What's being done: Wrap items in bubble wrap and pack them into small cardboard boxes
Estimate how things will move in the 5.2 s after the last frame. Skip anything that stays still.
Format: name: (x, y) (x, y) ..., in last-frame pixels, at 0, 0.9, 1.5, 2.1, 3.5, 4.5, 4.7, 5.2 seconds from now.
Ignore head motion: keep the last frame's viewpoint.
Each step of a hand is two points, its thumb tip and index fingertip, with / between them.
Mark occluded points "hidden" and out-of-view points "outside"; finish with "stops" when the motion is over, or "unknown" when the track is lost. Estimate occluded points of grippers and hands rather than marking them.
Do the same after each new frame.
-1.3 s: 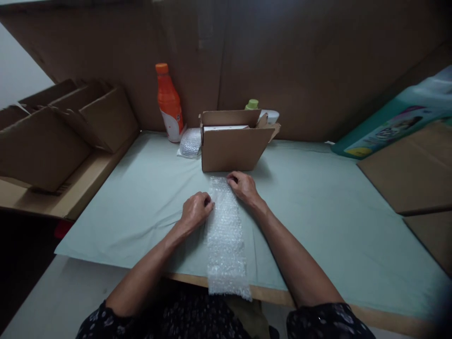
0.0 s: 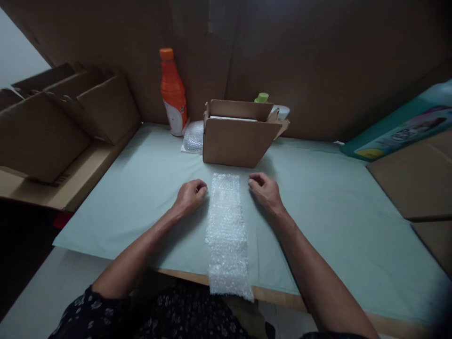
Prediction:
long bubble wrap strip: (228, 234) (224, 228) (223, 219) (224, 213) (224, 210) (226, 211) (225, 219) (224, 213)
left hand: (204, 187)/(207, 187) (210, 199)/(211, 201) (210, 239)/(218, 221) (211, 222)/(216, 206) (208, 234)/(221, 213) (212, 226)/(216, 212) (211, 243)/(223, 230) (216, 226)/(220, 211)
right hand: (249, 179)/(247, 177) (240, 284)/(226, 275) (232, 236)/(228, 236) (225, 252)/(219, 244) (227, 234)/(226, 238) (231, 239)/(225, 231) (234, 243)/(227, 234) (232, 233)/(225, 222)

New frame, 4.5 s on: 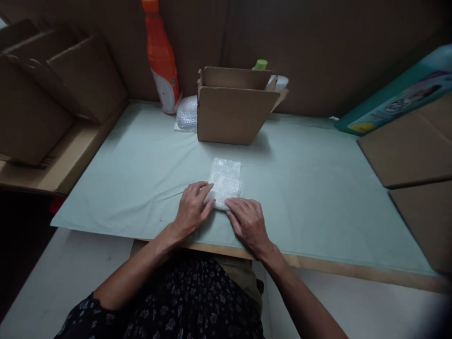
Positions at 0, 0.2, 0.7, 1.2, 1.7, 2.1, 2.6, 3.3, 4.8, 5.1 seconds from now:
small cardboard box with white carton: (234, 108) (234, 108) (234, 108) (234, 108) (234, 108) (234, 108) (245, 107) (235, 146) (237, 150) (234, 155)
long bubble wrap strip: (224, 186) (222, 192) (221, 188) (222, 197) (219, 208) (225, 215) (241, 211) (378, 154) (270, 138) (270, 138)
left hand: (211, 199)/(214, 186) (210, 214)/(221, 202) (214, 200)/(218, 186) (212, 194)/(213, 183) (210, 208)/(200, 182) (219, 213)/(214, 183) (229, 108)/(236, 81) (215, 153)/(220, 156) (202, 172)/(181, 145) (194, 170)/(186, 152)
right hand: (229, 211)/(222, 204) (231, 213)/(225, 206) (230, 205)/(223, 196) (234, 196)/(230, 189) (228, 205)/(228, 204) (230, 217)/(229, 196) (240, 208)/(243, 208) (355, 168)/(359, 144) unknown

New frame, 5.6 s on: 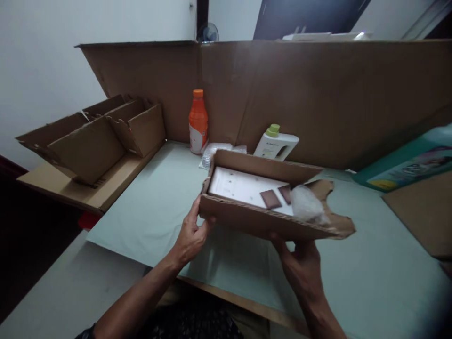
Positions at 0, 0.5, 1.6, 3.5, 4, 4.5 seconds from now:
small cardboard box with white carton: (265, 202) (228, 203) (106, 156) (102, 157) stops
small cardboard box with snack bag: hidden hidden hidden hidden (303, 266) (253, 187)
left hand: (211, 209)/(206, 191) (191, 219)/(183, 201) unknown
right hand: (266, 223)/(275, 217) (241, 224)/(249, 218) (135, 156)/(138, 144) unknown

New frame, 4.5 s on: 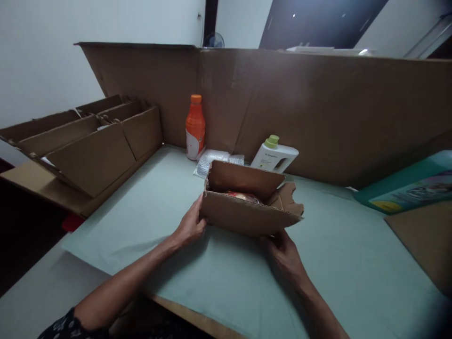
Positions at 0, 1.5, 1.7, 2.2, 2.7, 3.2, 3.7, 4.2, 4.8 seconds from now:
small cardboard box with snack bag: (247, 202) (247, 198) (246, 198) (246, 197) (245, 203) (246, 194) (241, 180) stops
long bubble wrap strip: (212, 160) (167, 220) (167, 217) (167, 217) (167, 217) (169, 206) (168, 218) (173, 229) (217, 287)
right hand: (262, 237)/(265, 228) (263, 235)/(264, 228) (262, 236)/(264, 224) (253, 225)/(259, 215) (252, 230)/(256, 223) (253, 222)/(258, 217) (252, 256)/(251, 240) (198, 258)/(182, 259) (256, 336)/(238, 333)

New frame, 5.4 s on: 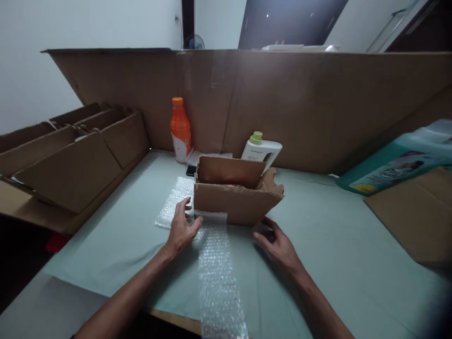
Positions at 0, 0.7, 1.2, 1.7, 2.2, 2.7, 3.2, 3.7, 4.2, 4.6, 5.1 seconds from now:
long bubble wrap strip: (218, 273) (216, 270) (213, 287) (208, 282) (209, 267) (209, 265) (208, 261) (206, 263) (206, 271) (205, 277) (204, 264)
left hand: (199, 217)/(194, 201) (189, 221)/(190, 207) (199, 274)/(206, 251) (157, 336)/(194, 306) (183, 310)/(192, 299) (190, 323)/(200, 299) (196, 293)/(201, 277) (194, 279)/(198, 263) (195, 282)/(202, 264) (197, 300)/(202, 274) (193, 268)/(190, 246)
right hand: (256, 231)/(258, 222) (223, 239)/(219, 224) (208, 243)/(210, 229) outside/(223, 321) (221, 318)/(220, 294) (217, 322)/(207, 311) (215, 317)/(209, 301) (215, 304)/(213, 285) (218, 307)/(217, 284) (214, 300)/(210, 284) (217, 280)/(214, 262)

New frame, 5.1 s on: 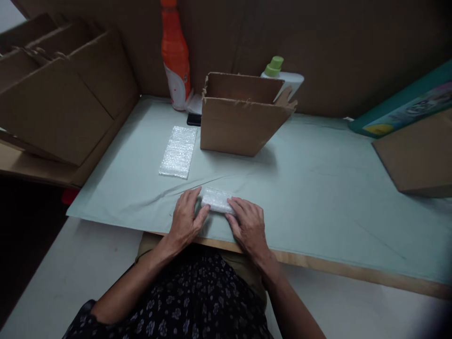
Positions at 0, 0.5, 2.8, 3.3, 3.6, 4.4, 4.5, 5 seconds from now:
small cardboard box with snack bag: (242, 117) (242, 117) (263, 174) (284, 182) (227, 157) (133, 113) (138, 113) (137, 91)
long bubble wrap strip: (218, 201) (224, 216) (232, 144) (232, 144) (232, 144) (232, 144) (232, 144) hidden
left hand: (207, 205)/(202, 189) (219, 214)/(207, 188) (207, 184)/(186, 156) (224, 193)/(210, 168) (190, 186)/(177, 169) (139, 147)/(107, 136) unknown
right hand: (228, 213)/(225, 200) (229, 226)/(230, 201) (284, 206)/(286, 187) (272, 202)/(280, 183) (242, 188)/(245, 167) (162, 115)/(159, 90) (162, 111)/(159, 86) (158, 114)/(157, 99)

